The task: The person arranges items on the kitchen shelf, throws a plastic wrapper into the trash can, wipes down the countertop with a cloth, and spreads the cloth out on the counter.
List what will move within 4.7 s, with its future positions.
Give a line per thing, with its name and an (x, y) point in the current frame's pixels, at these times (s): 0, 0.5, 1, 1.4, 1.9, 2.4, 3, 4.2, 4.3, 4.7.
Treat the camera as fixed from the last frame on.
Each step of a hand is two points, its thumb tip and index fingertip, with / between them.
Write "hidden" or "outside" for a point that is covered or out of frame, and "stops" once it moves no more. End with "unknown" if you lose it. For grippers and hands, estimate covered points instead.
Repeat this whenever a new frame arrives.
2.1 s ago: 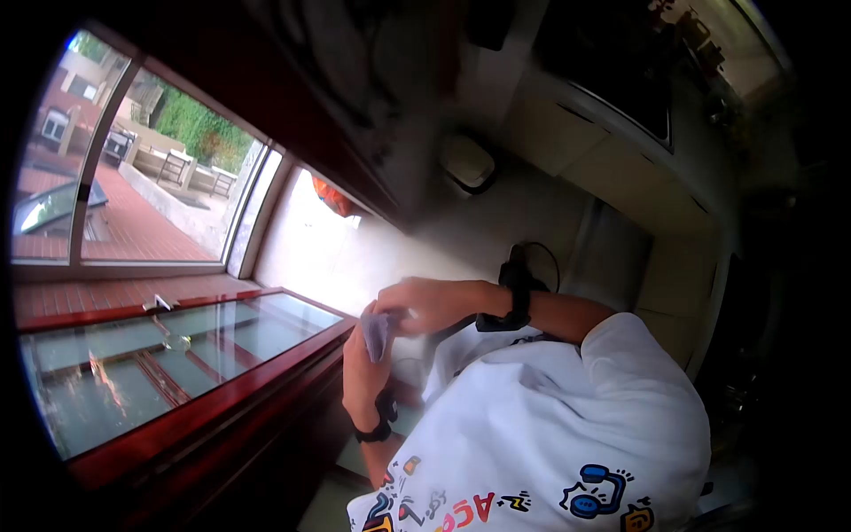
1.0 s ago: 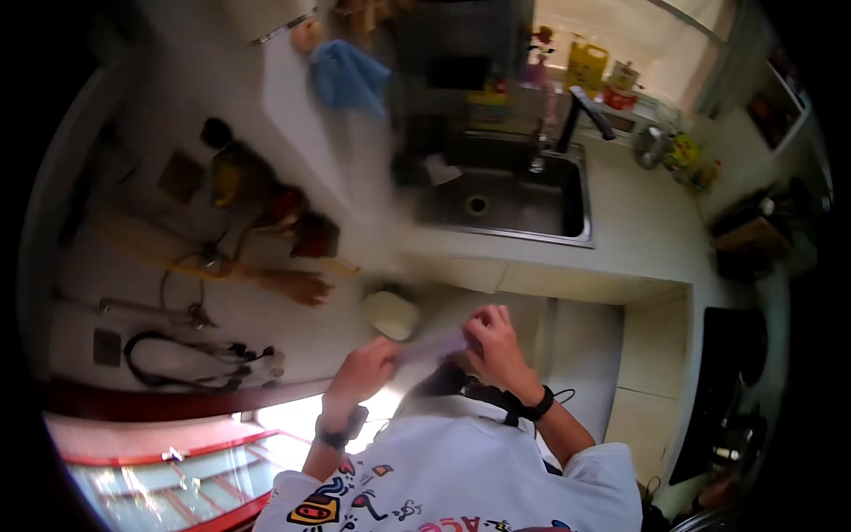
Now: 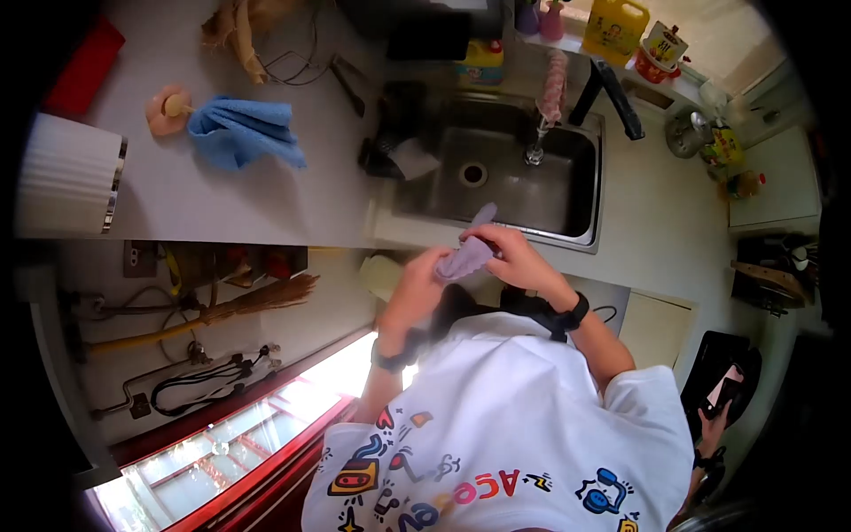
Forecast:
purple cloth: (465, 257) (455, 240) (621, 262) (681, 251) (661, 227) (663, 216) stops
oil bottle with red cap: (745, 185) (745, 185) (745, 185) (745, 185) (745, 185) (752, 178) (755, 177) (779, 183) stops
yellow-green spouted pouch: (723, 148) (723, 148) (723, 148) (723, 148) (723, 148) (723, 148) (726, 152) (727, 139) (728, 137) (742, 124)
clear plastic bag: hidden hidden hidden hidden hidden (735, 170) (735, 170) (713, 157) (714, 156) (725, 153)
left hand: (437, 275)/(452, 254) (448, 255)/(453, 221) (610, 257)/(620, 248) (683, 242)/(684, 231) (664, 212)/(661, 206) (725, 192)/(726, 179) (725, 134)/(724, 132) (727, 120)/(724, 119) (728, 117)/(726, 117) (741, 103)/(737, 99)
right hand: (488, 258)/(469, 239) (479, 243)/(464, 223) (651, 246)/(647, 238) (701, 271)/(701, 264) (739, 262)/(739, 259) (753, 174)/(766, 179) (754, 172)/(761, 171) (736, 144)/(735, 133) (740, 145)/(737, 139) (746, 142)/(744, 142)

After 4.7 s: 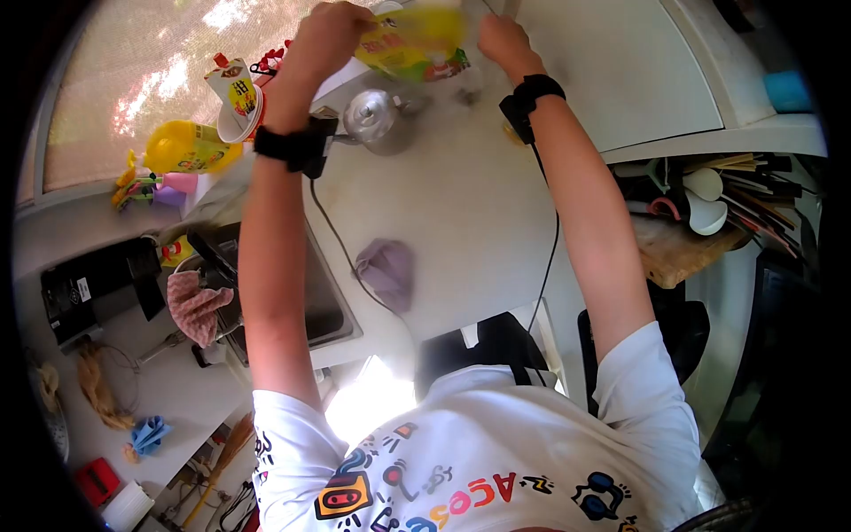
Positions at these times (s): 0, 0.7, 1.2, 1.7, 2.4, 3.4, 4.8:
oil bottle with red cap: (511, 132) (511, 132) (511, 132) (511, 132) (529, 122) (493, 66) (486, 76)
yellow-green spouted pouch: (414, 44) (470, 118) (464, 77) (474, 89) (480, 84) (436, 82) (436, 82)
clear plastic bag: (468, 80) (484, 44) (514, 106) (446, 188) (411, 181) (411, 181) (360, 189)
left hand: (364, 25)/(361, 20) (437, 107)/(440, 104) (459, 79)/(451, 71) (423, 182)/(440, 160) (455, 76)/(452, 67) (396, 30)/(396, 28) (303, 191)/(320, 180)
right hand: (485, 35)/(487, 34) outside (588, 88)/(584, 72) (480, 162)/(466, 152) (540, 100)/(544, 91) (500, 31)/(504, 27) (361, 149)/(362, 139)

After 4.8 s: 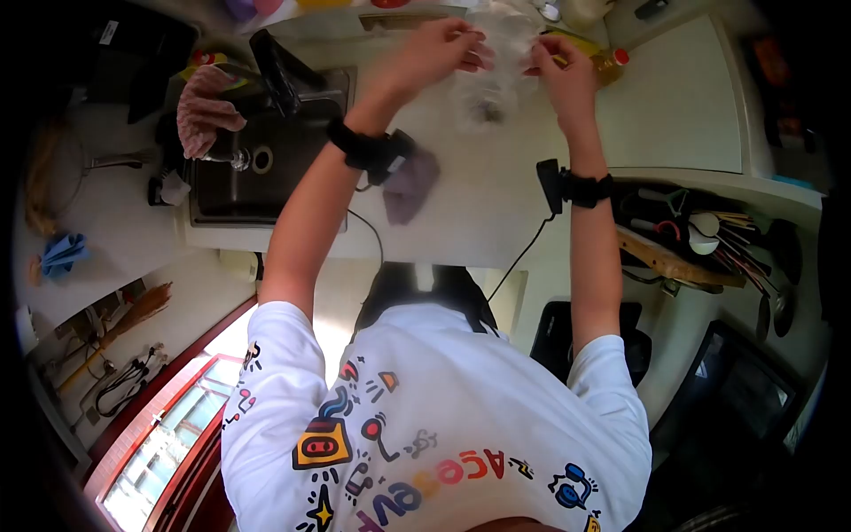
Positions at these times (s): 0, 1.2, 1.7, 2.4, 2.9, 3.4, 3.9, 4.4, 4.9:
clear plastic bag: (495, 73) (532, 112) (521, 115) (508, 101) (530, 127) (512, 121) (525, 133) (539, 138) (543, 134)
left hand: (483, 35)/(485, 42) (462, 112)/(466, 109) (480, 120)/(482, 119) (507, 96)/(516, 110) (534, 127)/(558, 99) (500, 114)/(506, 92) (510, 145)/(521, 132) (505, 84)/(509, 77) (501, 73)/(515, 77)
right hand: (533, 46)/(530, 42) (564, 114)/(562, 100) (552, 126)/(554, 108) (517, 139)/(521, 105) (527, 128)/(532, 104) (519, 129)/(532, 104) (521, 132)/(535, 120) (550, 145)/(565, 127) (552, 144)/(566, 124)

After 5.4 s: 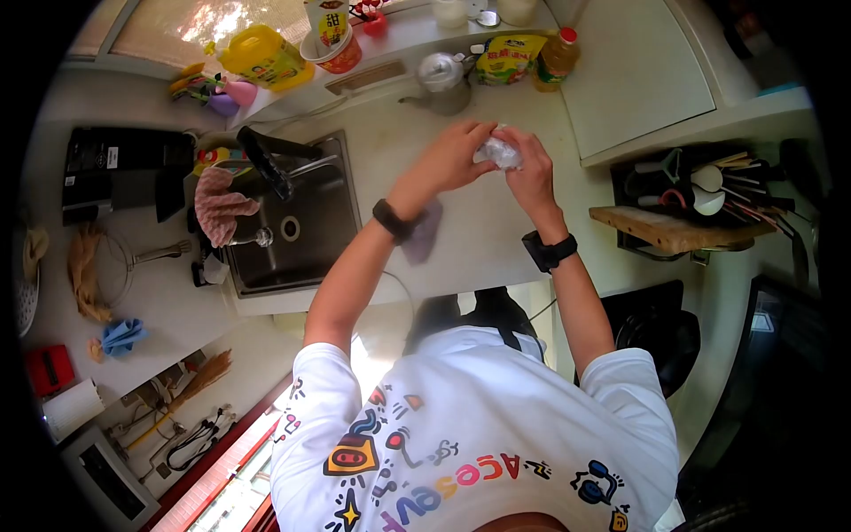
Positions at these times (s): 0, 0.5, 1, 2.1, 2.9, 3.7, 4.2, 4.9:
purple cloth: (423, 233) (423, 233) (423, 233) (423, 233) (423, 233) (423, 233) (414, 208) (395, 208)
clear plastic bag: (497, 152) (479, 141) (483, 120) (498, 131) (517, 151) (526, 179) (553, 113) (549, 108)
left hand: (493, 167)/(495, 125) (483, 149)/(483, 123) (472, 134)/(468, 113) (500, 153)/(498, 127) (512, 167)/(517, 131) (509, 188)/(522, 167) (425, 235)/(426, 219) (426, 187)/(424, 170)
right hand: (508, 153)/(504, 129) (493, 166)/(490, 138) (483, 156)/(495, 129) (506, 142)/(511, 128) (508, 165)/(511, 162) (516, 174)/(517, 172) (547, 113)/(565, 115) (515, 103)/(522, 85)

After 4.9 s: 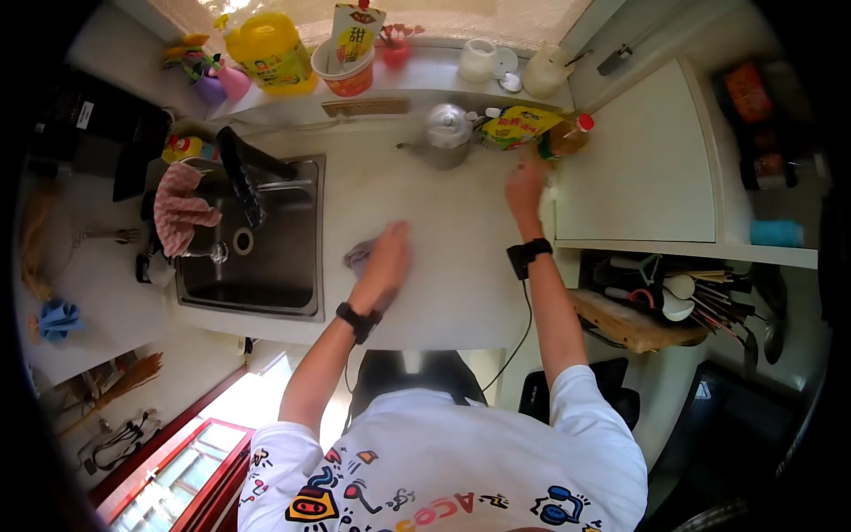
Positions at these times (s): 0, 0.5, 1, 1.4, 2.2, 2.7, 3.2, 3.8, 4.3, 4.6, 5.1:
purple cloth: (364, 259) (364, 259) (364, 259) (364, 259) (373, 263) (375, 262) (375, 262) (371, 260) (371, 263) (377, 260) (383, 262)
small metal jar lid: (511, 82) (511, 82) (511, 82) (509, 80) (510, 79) (509, 77) (495, 70) (508, 71) (461, 29) (452, 35) (450, 37)
small glass jar of white powder: (476, 61) (476, 61) (476, 61) (476, 61) (451, 54) stops
left hand: (406, 246)/(407, 227) (444, 186)/(434, 148) (437, 182)/(429, 145) (414, 214)/(417, 193) (387, 247)/(389, 228) (394, 244)/(397, 224) (390, 250)/(395, 231) (391, 253)/(395, 236) (383, 255)/(386, 235) (373, 258)/(373, 236) (367, 256)/(368, 235)
right hand: (511, 175)/(523, 158) (448, 154)/(464, 143) (445, 163)/(461, 151) (512, 75)/(520, 62) (437, 62)/(474, 39) (503, 74)/(522, 63) (491, 67)/(495, 59) (505, 81)/(507, 72) (457, 38)/(461, 19) (447, 44)/(451, 30) (495, 16)/(504, 15)

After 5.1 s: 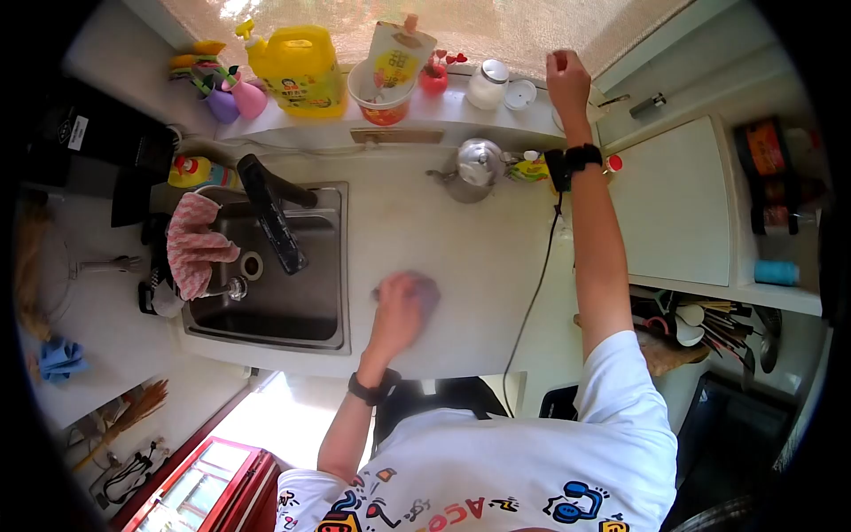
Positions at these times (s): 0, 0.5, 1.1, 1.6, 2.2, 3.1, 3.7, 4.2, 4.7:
round white plastic lid: (520, 94) (518, 95) (515, 157) (537, 205) (613, 108) (604, 97) (603, 96) (598, 57) (586, 63)
left hand: (413, 300)/(413, 279) (412, 300)/(413, 281) (455, 213)/(448, 172) (540, 192)/(544, 172) (617, 103)/(620, 93) (607, 86)/(607, 85) (603, 87)/(606, 85) (602, 47)/(601, 40) (588, 53)/(590, 46)
right hand: (546, 56)/(553, 54) (532, 90)/(534, 95) (540, 177)/(541, 161) (559, 226)/(557, 215) (643, 185)/(663, 174) (635, 117)/(642, 108) (632, 107)/(636, 102) (622, 97)/(624, 94) (623, 87)/(622, 84)

